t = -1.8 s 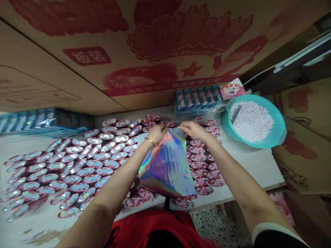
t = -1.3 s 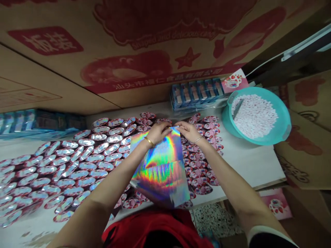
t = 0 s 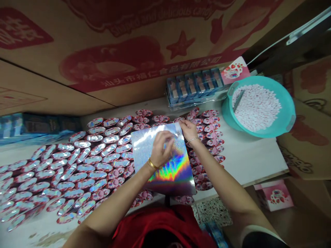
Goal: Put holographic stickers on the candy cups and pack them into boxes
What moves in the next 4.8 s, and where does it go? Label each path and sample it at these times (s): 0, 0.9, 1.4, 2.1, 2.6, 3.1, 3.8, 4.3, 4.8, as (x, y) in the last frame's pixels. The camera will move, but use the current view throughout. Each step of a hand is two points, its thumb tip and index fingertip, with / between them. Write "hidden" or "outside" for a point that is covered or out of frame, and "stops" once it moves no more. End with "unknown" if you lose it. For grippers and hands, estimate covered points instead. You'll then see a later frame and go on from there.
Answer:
holographic sticker sheet: (164, 160) (166, 162) (167, 159) (167, 157) (167, 157) (167, 157) (167, 157) (168, 160) (172, 165)
small holographic sticker: (174, 136) (173, 126) (106, 139) (122, 113) (133, 106) (135, 117) (143, 114) hidden hidden
small holographic sticker: hidden hidden (130, 150) (139, 124) (141, 121) hidden hidden hidden hidden
left hand: (174, 140)/(175, 137) (174, 135)/(175, 125) (128, 152)/(108, 139) (131, 124)/(122, 111) (134, 120)/(132, 107) unknown
right hand: (178, 120)/(180, 126) (177, 122)/(179, 128) (164, 131)/(158, 132) (145, 122)/(146, 125) (147, 121)/(147, 122) (141, 114)/(143, 116) (150, 113)/(150, 110) (169, 122)/(165, 117) (177, 121)/(176, 127)

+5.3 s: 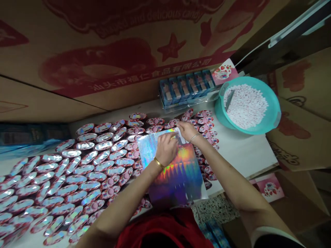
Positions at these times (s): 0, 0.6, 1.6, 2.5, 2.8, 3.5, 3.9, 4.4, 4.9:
small holographic sticker: (175, 137) hidden (178, 126) (91, 192) (100, 184) (112, 195) (108, 190) (108, 188) hidden
small holographic sticker: hidden hidden hidden (120, 196) (125, 183) (112, 179) (112, 179) hidden hidden
left hand: (177, 141)/(178, 139) (175, 133)/(175, 132) (176, 141)/(179, 127) (112, 201)/(96, 191) (119, 190)/(101, 183) (101, 205)/(98, 204) (100, 195)/(99, 198) (104, 192)/(97, 191) (165, 141)/(163, 132)
right hand: (177, 124)/(175, 130) (179, 130)/(180, 135) (183, 130)/(185, 134) (124, 189)/(130, 190) (127, 176)/(131, 175) (114, 185)/(120, 173) (114, 184)/(112, 174) (117, 181)/(103, 176) (180, 134)/(180, 124)

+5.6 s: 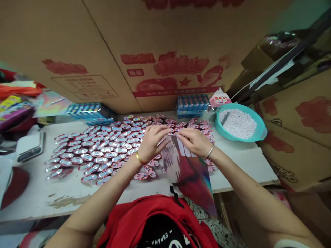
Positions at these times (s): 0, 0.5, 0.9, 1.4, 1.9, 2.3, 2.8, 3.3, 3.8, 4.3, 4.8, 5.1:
holographic sticker sheet: (187, 169) (178, 174) (159, 168) (165, 174) (188, 144) (197, 148) (194, 144) stops
small holographic sticker: hidden (156, 158) (104, 116) (116, 126) (150, 130) (108, 173) (112, 167) (123, 158) (126, 161) (131, 159) (133, 159) hidden
left hand: (169, 140)/(171, 132) (152, 174)/(153, 175) (116, 147)/(88, 129) (128, 143)/(110, 130) (163, 144)/(150, 130) (130, 174)/(110, 169) (127, 172)/(113, 166) (129, 167)/(122, 157) (120, 163)/(118, 165) (127, 160)/(126, 162) (127, 160)/(123, 159) (142, 142)/(141, 138)
right hand: (177, 135)/(181, 142) (163, 140)/(169, 148) (120, 139)/(133, 147) (122, 135)/(136, 138) (179, 116)/(184, 122) (185, 128)/(185, 121) (137, 165)/(141, 168) (140, 163)/(142, 164) (130, 158)/(133, 155) (135, 157)/(137, 159) (137, 158)/(136, 154) (153, 141)/(151, 138)

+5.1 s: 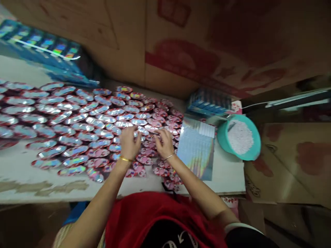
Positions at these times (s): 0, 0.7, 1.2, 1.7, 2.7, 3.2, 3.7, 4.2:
holographic sticker sheet: (196, 148) (195, 154) (167, 154) (167, 156) (171, 153) (168, 153) (170, 149) (170, 149)
small holographic sticker: hidden hidden hidden (162, 135) (158, 119) (141, 129) (78, 172) (73, 143)
small holographic sticker: hidden hidden hidden hidden hidden (156, 141) (110, 175) (98, 156)
left hand: (142, 133)/(140, 127) (191, 121)/(188, 124) (158, 125)/(158, 121) (162, 139)/(161, 138) (156, 131)/(159, 118) (152, 141)/(141, 127) (102, 175)/(78, 167) (89, 157)/(72, 145)
right hand: (157, 136)/(154, 131) (202, 122)/(198, 123) (163, 122)/(163, 127) (164, 121)/(165, 126) (164, 121)/(166, 125) (163, 123)/(163, 121) (115, 169)/(120, 174) (105, 155)/(108, 157)

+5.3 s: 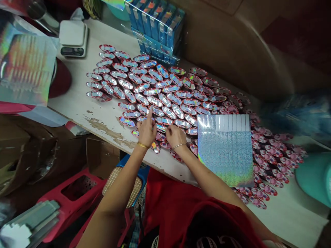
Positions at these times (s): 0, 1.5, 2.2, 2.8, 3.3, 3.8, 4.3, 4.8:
holographic sticker sheet: (225, 149) (225, 149) (221, 151) (239, 161) (236, 162) (234, 162) (239, 162) (239, 163)
small holographic sticker: (152, 108) (159, 136) hidden hidden hidden hidden hidden hidden
small holographic sticker: hidden hidden hidden hidden hidden hidden (258, 115) (257, 125)
left hand: (155, 125)/(152, 109) (152, 133)/(147, 128) (214, 115)/(211, 114) (241, 126)/(242, 120) (242, 136)/(243, 128) (241, 133)/(243, 129) (250, 129)/(255, 118) (244, 137)/(258, 126)
right hand: (167, 128)/(167, 132) (166, 140)/(165, 132) (226, 114)/(221, 113) (248, 119)/(244, 123) (251, 122)/(246, 126) (250, 123)/(245, 127) (256, 125)/(251, 129) (256, 126)/(250, 129)

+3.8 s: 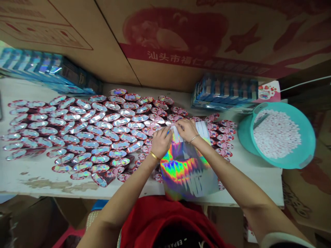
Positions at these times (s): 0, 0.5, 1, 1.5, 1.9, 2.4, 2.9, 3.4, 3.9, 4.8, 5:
small holographic sticker: hidden (171, 118) (175, 126) (137, 108) (146, 101) (145, 106) (157, 110) (159, 111) hidden hidden hidden
small holographic sticker: hidden hidden hidden (156, 125) (156, 118) stops
small holographic sticker: hidden hidden hidden hidden hidden hidden hidden hidden hidden (172, 139) (171, 114)
left hand: (172, 136)/(173, 131) (171, 132)/(171, 121) (171, 140)/(174, 127) (151, 122)/(136, 108) (150, 116)/(146, 101) (150, 112)/(146, 105) (152, 106)/(149, 108) (152, 108)/(149, 104) (169, 126)/(166, 125) (174, 141)/(174, 137) (171, 129)/(171, 117)
right hand: (176, 124)/(176, 128) (180, 124)/(180, 128) (182, 124)/(182, 128) (162, 124)/(163, 128) (162, 120)/(162, 123) (161, 118)/(164, 111) (163, 112)/(162, 118) (165, 113)/(164, 111) (174, 123)/(173, 123) (180, 122)/(178, 125) (179, 123)/(178, 126)

